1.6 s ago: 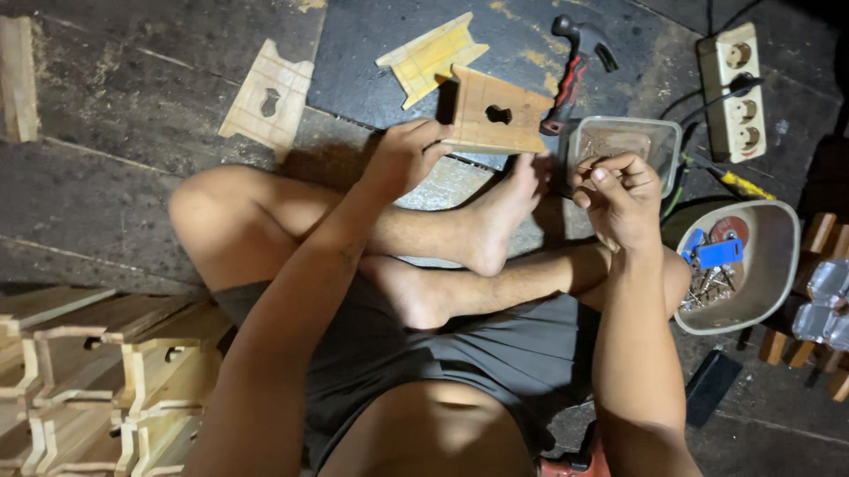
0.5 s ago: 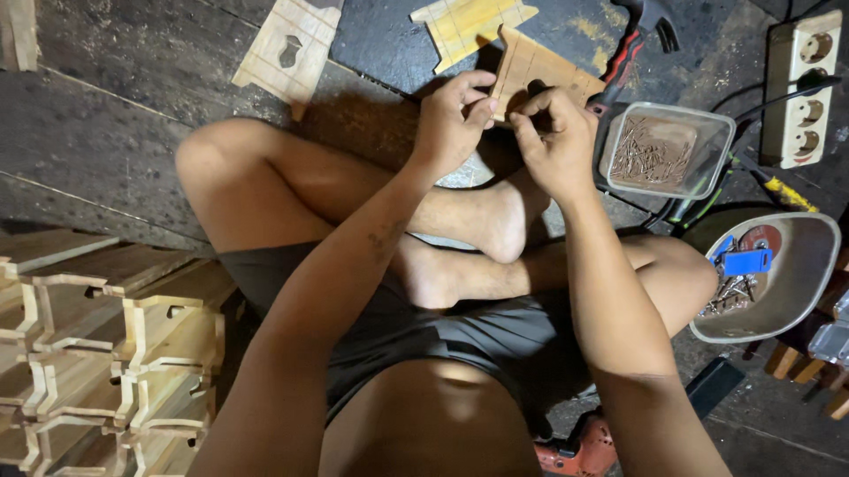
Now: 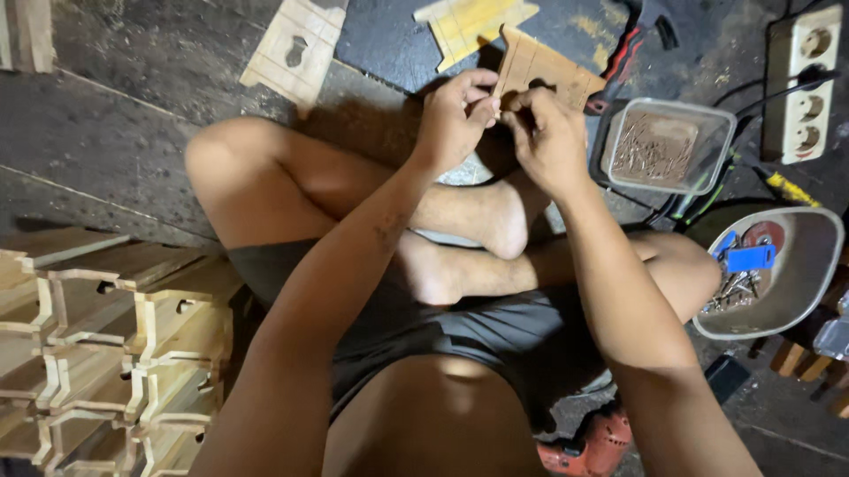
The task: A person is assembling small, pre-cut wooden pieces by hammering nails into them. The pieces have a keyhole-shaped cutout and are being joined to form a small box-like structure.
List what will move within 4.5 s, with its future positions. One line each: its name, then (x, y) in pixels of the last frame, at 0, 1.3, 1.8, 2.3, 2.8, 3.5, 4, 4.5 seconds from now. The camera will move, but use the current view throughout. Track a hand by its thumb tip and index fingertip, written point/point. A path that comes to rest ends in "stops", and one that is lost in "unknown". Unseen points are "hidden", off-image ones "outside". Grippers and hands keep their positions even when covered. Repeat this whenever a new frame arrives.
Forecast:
red and black claw hammer: (629, 44) (567, 135) (564, 143) (555, 156) (563, 156) (551, 155) (589, 156) (643, 42)
left hand: (495, 100)/(497, 81) (495, 101)/(494, 77) (496, 100)/(495, 78) (497, 108)/(491, 95) (498, 106)/(495, 93) (496, 111)/(493, 98) (498, 112)/(494, 102) (499, 93)/(506, 64)
right hand: (507, 112)/(516, 112) (547, 179)/(571, 127) (541, 178)/(573, 135) (527, 189)/(570, 153) (532, 187)/(565, 156) (521, 195)/(541, 174) (547, 198)/(606, 158) (633, 52)/(663, 28)

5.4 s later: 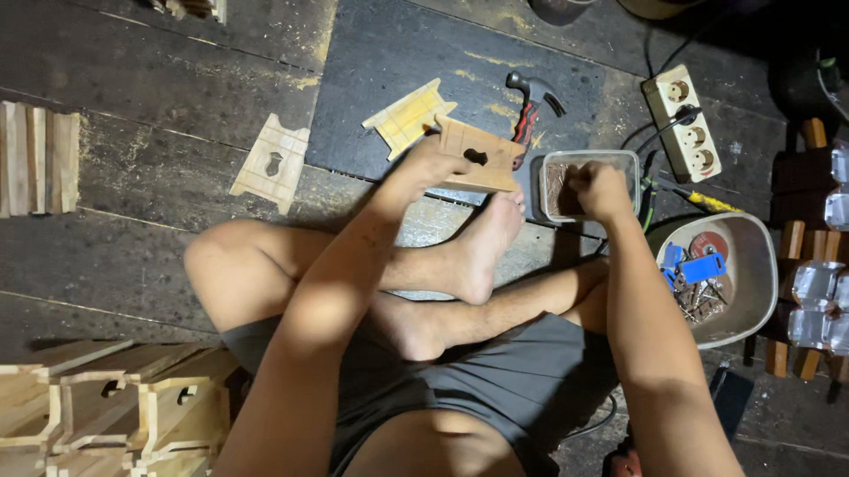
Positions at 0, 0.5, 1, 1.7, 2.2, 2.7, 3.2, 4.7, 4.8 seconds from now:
right hand: (574, 181)/(576, 179) (493, 186)/(502, 173) (489, 185)/(499, 176) (490, 187)/(497, 165) (480, 181)/(492, 164) (489, 181)/(505, 173) (489, 188)/(506, 174) (510, 136)/(523, 131) (510, 134)/(521, 129)

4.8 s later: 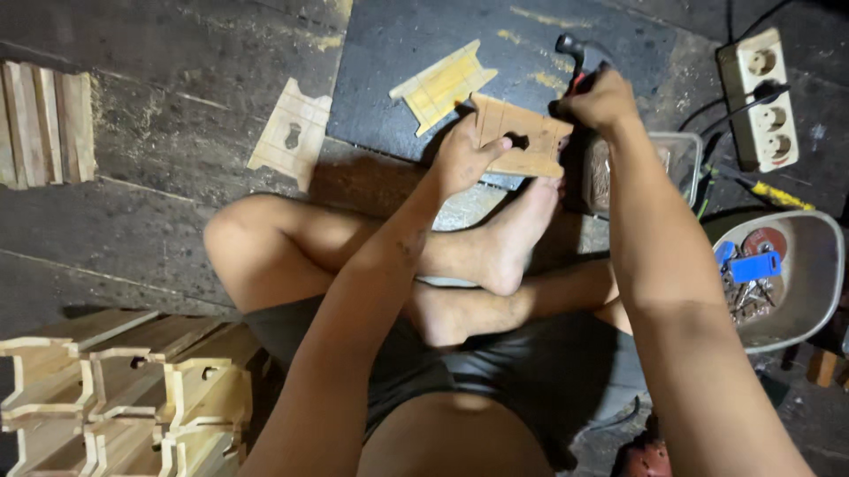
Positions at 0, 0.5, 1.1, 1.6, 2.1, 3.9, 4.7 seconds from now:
wooden box assembly with keyhole cutout: (519, 138) (518, 139) (519, 137) (513, 139) (511, 135) (512, 140) (575, 338)
red and black claw hammer: (581, 76) (669, 57) (594, 198) (578, 206) (563, 200) (597, 43) (571, 69)
left hand: (509, 141)/(500, 126) (507, 142)/(501, 129) (515, 139)/(494, 129) (505, 144)/(483, 133) (509, 142)/(490, 125) (504, 162)/(494, 114) (576, 392)/(604, 245)
right hand: (555, 108)/(568, 102) (631, 97)/(649, 80) (567, 234)/(614, 198) (555, 235)/(581, 220) (544, 229)/(573, 205) (586, 54)/(604, 31) (572, 360)/(576, 320)

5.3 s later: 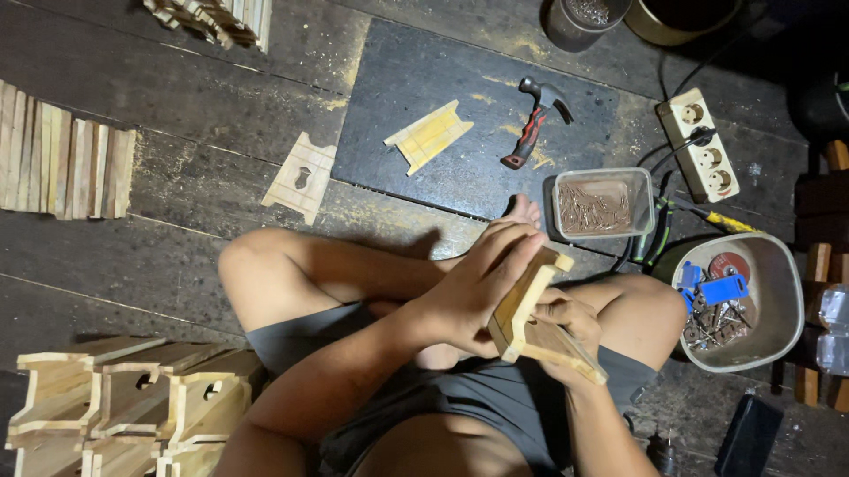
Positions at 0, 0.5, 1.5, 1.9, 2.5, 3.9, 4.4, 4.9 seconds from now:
wooden box assembly with keyhole cutout: (541, 322) (507, 221) (507, 236) (545, 237) (534, 262) (511, 166) (482, 163) (482, 162)
yellow wooden side panel: (428, 136) (428, 136) (428, 136) (435, 135) (460, 149) (461, 205) (469, 197) (470, 196)
left hand: (533, 351)/(540, 232) (511, 266)/(488, 181) (490, 284)/(500, 278) (427, 173)/(401, 124) (442, 184)/(460, 119) (438, 213)/(456, 178) (446, 198)/(448, 183) (447, 200)/(440, 163)
right hand: (522, 331)/(532, 309) (514, 275)/(571, 237) (537, 228)/(505, 222) (548, 262)/(557, 239) (524, 325)/(550, 251) (520, 231)/(521, 176) (505, 218)/(490, 170) (506, 209)/(498, 193)

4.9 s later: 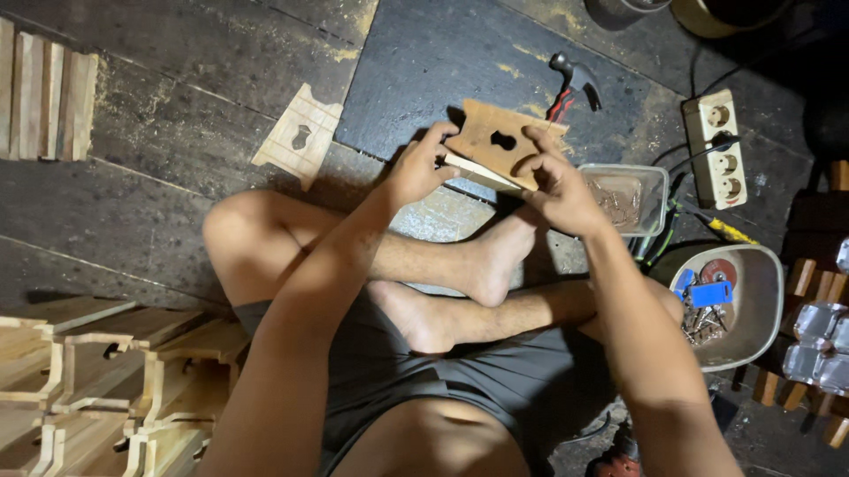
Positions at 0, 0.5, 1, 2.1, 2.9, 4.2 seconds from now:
wooden box assembly with keyhole cutout: (505, 140) (498, 152) (484, 153) (501, 153) stops
yellow wooden side panel: (483, 174) (483, 186) (478, 187) (492, 185) (506, 193) (513, 195)
left hand: (457, 175)/(455, 134) (455, 180)/(450, 150) (445, 178)/(437, 152) (453, 171)/(449, 170) (483, 188)/(491, 167) (503, 191)/(500, 162)
right hand: (524, 194)/(519, 176) (524, 198)/(533, 200) (522, 192)/(529, 189) (527, 197)/(545, 191) (538, 200)/(540, 195) (535, 201)/(549, 191)

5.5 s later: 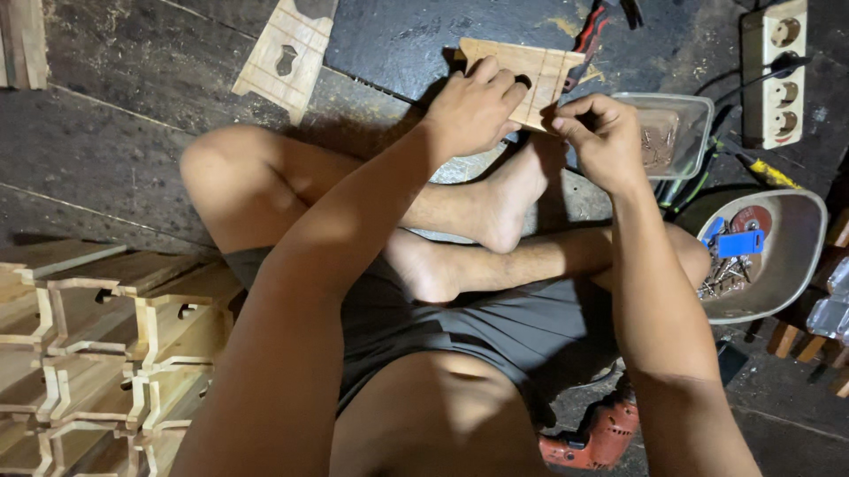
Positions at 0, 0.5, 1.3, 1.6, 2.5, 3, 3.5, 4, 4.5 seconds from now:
red and black claw hammer: (593, 29) (593, 29) (593, 29) (593, 29) (623, 147) (564, 148) (563, 155) (563, 156) (583, 152)
left hand: (516, 129)/(515, 90) (514, 131)/(516, 92) (515, 130)/(519, 90) (516, 130)/(517, 90) (513, 129)/(520, 91) (515, 126)/(515, 94) (512, 127)/(516, 96) (510, 121)/(517, 95) (505, 116)/(513, 94)
right hand: (553, 120)/(561, 118) (548, 120)/(548, 121) (537, 123)/(539, 108) (611, 69)/(622, 55) (592, 197)/(640, 150) (561, 198)/(579, 155) (561, 202)/(575, 162) (560, 202)/(572, 160) (564, 201)/(580, 164)

